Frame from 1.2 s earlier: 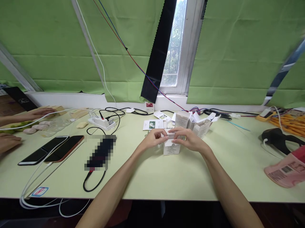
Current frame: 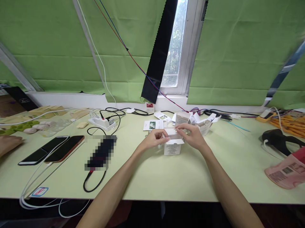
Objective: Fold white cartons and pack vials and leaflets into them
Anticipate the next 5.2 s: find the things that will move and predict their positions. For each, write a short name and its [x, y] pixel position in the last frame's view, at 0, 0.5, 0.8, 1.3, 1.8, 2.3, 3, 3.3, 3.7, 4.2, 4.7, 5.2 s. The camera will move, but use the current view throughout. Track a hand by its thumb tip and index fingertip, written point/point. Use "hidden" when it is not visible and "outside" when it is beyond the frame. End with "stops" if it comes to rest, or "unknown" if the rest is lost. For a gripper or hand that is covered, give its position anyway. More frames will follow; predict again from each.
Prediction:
small white carton with printed text: [173, 144] [173, 144] [173, 145] [171, 147] [175, 146] [181, 132] [185, 119] [185, 118] [184, 121] [183, 122] [182, 126] [181, 127]
left hand: [170, 139]/[166, 141] [170, 140]/[166, 142] [170, 139]/[166, 143] [168, 137]/[165, 144] [164, 132]/[164, 139] [164, 131]/[164, 137] [166, 133]/[165, 139] [167, 133]/[165, 140] stops
right hand: [177, 130]/[176, 131] [178, 128]/[178, 123] [176, 132]/[175, 126] [175, 135]/[173, 133] [177, 133]/[175, 133] [192, 119]/[192, 118] [198, 116]/[198, 115] [196, 116]/[195, 115] [193, 117]/[192, 117] [192, 118]/[192, 118] [189, 120]/[188, 120] [185, 121]/[185, 123]

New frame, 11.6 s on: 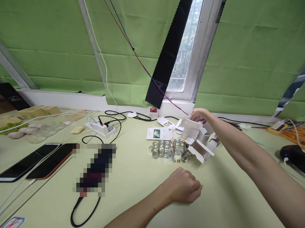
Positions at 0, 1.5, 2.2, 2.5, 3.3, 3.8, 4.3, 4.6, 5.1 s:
plain white carton with open flaps: hidden [171, 116] [176, 126] [176, 132] [177, 138] stops
left hand: [198, 188]/[190, 191] [190, 165]/[183, 175] [167, 143]/[165, 140] [168, 142]/[164, 139] [166, 142]/[165, 138] [166, 143]/[166, 138] [168, 144]/[167, 139] stops
right hand: [188, 121]/[189, 119] [179, 119]/[181, 122] [187, 129]/[185, 130] [189, 136]/[185, 136] [182, 149]/[180, 146] [183, 149]/[181, 145] [182, 148]/[181, 144] [182, 148]/[182, 142] [182, 148]/[183, 139]

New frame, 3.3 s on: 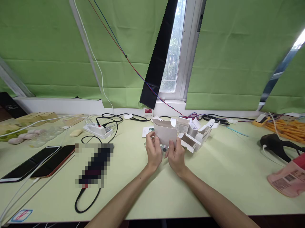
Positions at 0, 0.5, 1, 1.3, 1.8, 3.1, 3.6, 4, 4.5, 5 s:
left hand: [156, 136]/[156, 134] [157, 137]/[157, 134] [158, 138]/[158, 134] [159, 138]/[158, 134] [160, 138]/[158, 135] [159, 137]/[160, 134] [159, 135]/[160, 135] [159, 135]/[160, 136] [164, 136]/[159, 131] [163, 136]/[157, 134]
right hand: [171, 141]/[169, 140] [171, 141]/[170, 138] [171, 141]/[171, 138] [171, 141]/[171, 136] [170, 141]/[172, 134] stops

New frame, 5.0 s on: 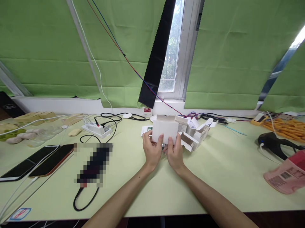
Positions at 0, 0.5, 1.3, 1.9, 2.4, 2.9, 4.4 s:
left hand: [161, 135]/[155, 133] [160, 137]/[157, 135] [159, 139]/[164, 139] [156, 137]/[161, 136] [157, 137]/[159, 134] stops
right hand: [170, 137]/[170, 133] [170, 137]/[174, 129] [162, 141]/[171, 127] [171, 139]/[168, 133] [174, 136]/[165, 136] [175, 136]/[165, 137] [175, 135]/[168, 133]

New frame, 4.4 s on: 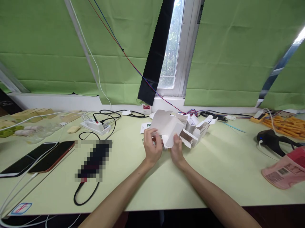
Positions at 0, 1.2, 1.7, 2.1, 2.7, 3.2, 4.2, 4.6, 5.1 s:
left hand: [157, 134]/[157, 131] [161, 132]/[162, 133] [165, 133]/[162, 132] [165, 133]/[162, 132] [166, 133]/[161, 133] [166, 133]/[161, 134] [162, 132]/[161, 138] [163, 134]/[164, 138] [164, 134]/[164, 138]

